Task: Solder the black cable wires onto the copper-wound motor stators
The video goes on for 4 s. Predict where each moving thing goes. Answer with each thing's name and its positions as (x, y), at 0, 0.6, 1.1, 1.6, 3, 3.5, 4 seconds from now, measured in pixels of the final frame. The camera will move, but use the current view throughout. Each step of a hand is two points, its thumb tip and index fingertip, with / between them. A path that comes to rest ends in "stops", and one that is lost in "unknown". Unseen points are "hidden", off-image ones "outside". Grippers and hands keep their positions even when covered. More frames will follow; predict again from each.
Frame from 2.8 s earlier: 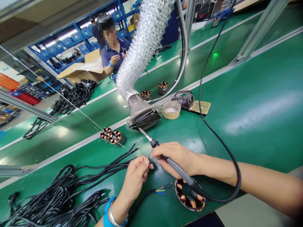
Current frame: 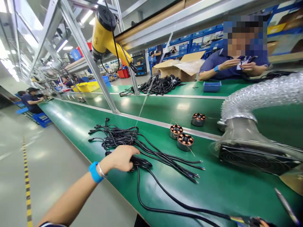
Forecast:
soldering iron: hidden hidden (200, 118) (197, 95) hidden hidden outside
copper-wound motor stator: hidden hidden (184, 126) (190, 102) stops
black power cable: (133, 162) (115, 160) (122, 90) (154, 95) (152, 101) stops
copper-wound motor stator: (205, 120) (205, 120) (205, 120) (205, 120) (183, 114) (187, 108) (251, 226)
copper-wound motor stator: (198, 120) (198, 120) (198, 120) (198, 120) (177, 111) (180, 99) (250, 194)
left hand: (133, 166)/(141, 158) (99, 152)/(101, 153) (115, 91)/(110, 91) (152, 99)/(151, 96) (176, 111)/(173, 109) (173, 107)/(165, 107) (239, 206)/(224, 194)

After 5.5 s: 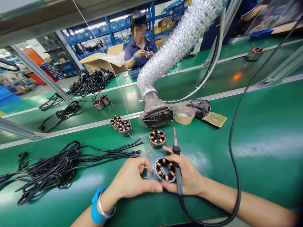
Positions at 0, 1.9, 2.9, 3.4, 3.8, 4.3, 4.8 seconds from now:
soldering iron: (178, 170) (183, 167) (179, 180) (173, 183) (170, 170) (173, 172) (207, 186)
copper-wound motor stator: (165, 170) (173, 169) (169, 174) (165, 174) (169, 169) stops
black power cable: (57, 173) (19, 196) (55, 178) (54, 177) (52, 177) (59, 172) (65, 170)
thin silver solder wire: (118, 85) (118, 85) (118, 85) (118, 85) (111, 95) (105, 88) (114, 90)
left hand: (159, 178)/(151, 175) (105, 166)/(96, 168) (153, 168)/(153, 175) (151, 166)/(150, 173) (153, 168)/(152, 173) (155, 162)/(150, 171) (149, 157)/(148, 163)
right hand: (163, 181)/(166, 159) (172, 178)/(169, 161) (159, 171)/(163, 166) (157, 174)/(154, 168) (156, 161)/(149, 158) (162, 164)/(151, 161) (190, 176)/(179, 158)

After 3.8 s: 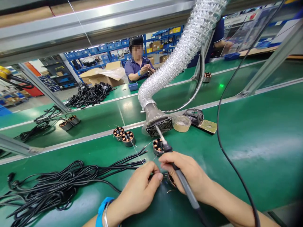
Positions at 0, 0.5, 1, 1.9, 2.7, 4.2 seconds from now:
soldering iron: (179, 173) (181, 176) (214, 184) (213, 179) (211, 195) (210, 192)
black power cable: (62, 191) (68, 185) (74, 183) stops
thin silver solder wire: (118, 107) (115, 101) (123, 103) stops
left hand: (161, 175)/(161, 180) (163, 169)/(159, 179) (156, 165)/(155, 171) stops
right hand: (166, 167)/(159, 164) (170, 170)/(161, 167) (197, 177)/(187, 161) (190, 171)/(185, 169) (193, 186)/(185, 178) (192, 184)/(186, 177)

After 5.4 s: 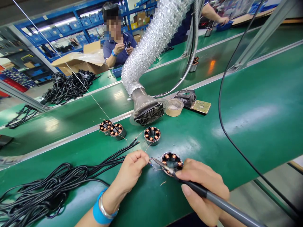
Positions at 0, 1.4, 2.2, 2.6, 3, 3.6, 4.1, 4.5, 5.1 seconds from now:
soldering iron: (206, 193) (175, 181) (177, 185) (201, 184) (210, 187) (204, 193) (208, 192) (205, 193) (210, 194)
black power cable: (52, 195) (42, 206) (41, 205) (46, 202) (47, 200) (50, 198) (50, 198) (51, 197) (53, 196)
thin silver solder wire: (91, 95) (95, 90) (89, 91) (94, 93) (95, 95) stops
left hand: (150, 157)/(147, 164) (155, 170)/(155, 176) (152, 165)/(149, 174) (146, 159)/(146, 165) (148, 159)/(147, 165) stops
right hand: (187, 187)/(178, 179) (162, 171)/(149, 170) (167, 169)/(153, 170) (182, 172)/(172, 156) (185, 173)/(180, 169) (184, 180)/(175, 175) (187, 179)/(178, 175) (184, 180)/(175, 176) (189, 182)/(180, 176)

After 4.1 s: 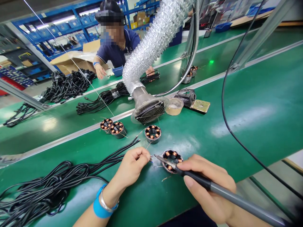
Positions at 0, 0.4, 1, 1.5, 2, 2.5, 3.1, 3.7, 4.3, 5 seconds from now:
soldering iron: (209, 185) (206, 186) (210, 187) (206, 189) (208, 190) (209, 190) (210, 191) (209, 190) (211, 191) (196, 174)
black power cable: (53, 194) (54, 193) (56, 191) (56, 191) stops
thin silver solder wire: (98, 94) (98, 94) (97, 95) (94, 95) (95, 96) (95, 96) (95, 96) (96, 96) (96, 96) (112, 83)
left hand: (149, 156)/(149, 162) (150, 155)/(150, 162) (151, 156)/(149, 162) (152, 155)/(149, 162) (151, 155)/(148, 162) (150, 155)/(148, 162) (150, 156)/(148, 162) (149, 156)/(147, 162) (151, 156)/(148, 163) (155, 171)/(157, 174)
right hand: (188, 174)/(180, 170) (185, 175)/(177, 171) (191, 177)/(181, 171) (187, 180)/(178, 172) (190, 182)/(183, 173) (191, 184)/(185, 174) (191, 183)/(184, 174) (191, 183)/(184, 173) (192, 182)/(186, 173) (174, 162)/(171, 157)

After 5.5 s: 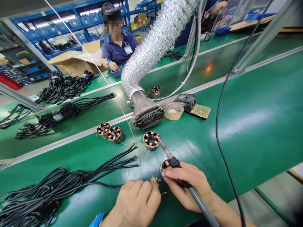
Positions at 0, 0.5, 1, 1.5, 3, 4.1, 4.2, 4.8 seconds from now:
soldering iron: (188, 185) (177, 171) (172, 175) (177, 182) (185, 187) (226, 191) (226, 190) (222, 206)
copper-wound motor stator: (169, 170) hidden hidden hidden (174, 182) (176, 178) stops
black power cable: (50, 201) (51, 202) (72, 192) (51, 204) (39, 214) (35, 222) (34, 223) (37, 220)
thin silver solder wire: (111, 90) (95, 95) (88, 101) (94, 85) (87, 89) (85, 89) (85, 89) (89, 90)
left hand: (153, 188)/(157, 183) (148, 158)/(142, 169) (148, 160)/(143, 169) (149, 171)/(148, 179) (153, 170)/(146, 177) (154, 169)/(149, 178) (154, 169)/(150, 179) (155, 169)/(150, 180)
right hand: (169, 177)/(166, 175) (162, 158)/(155, 157) (162, 159)/(151, 159) (161, 171)/(149, 170) (165, 179)/(162, 174) (198, 180)/(189, 175) (197, 179)/(188, 175) (196, 195)/(184, 191)

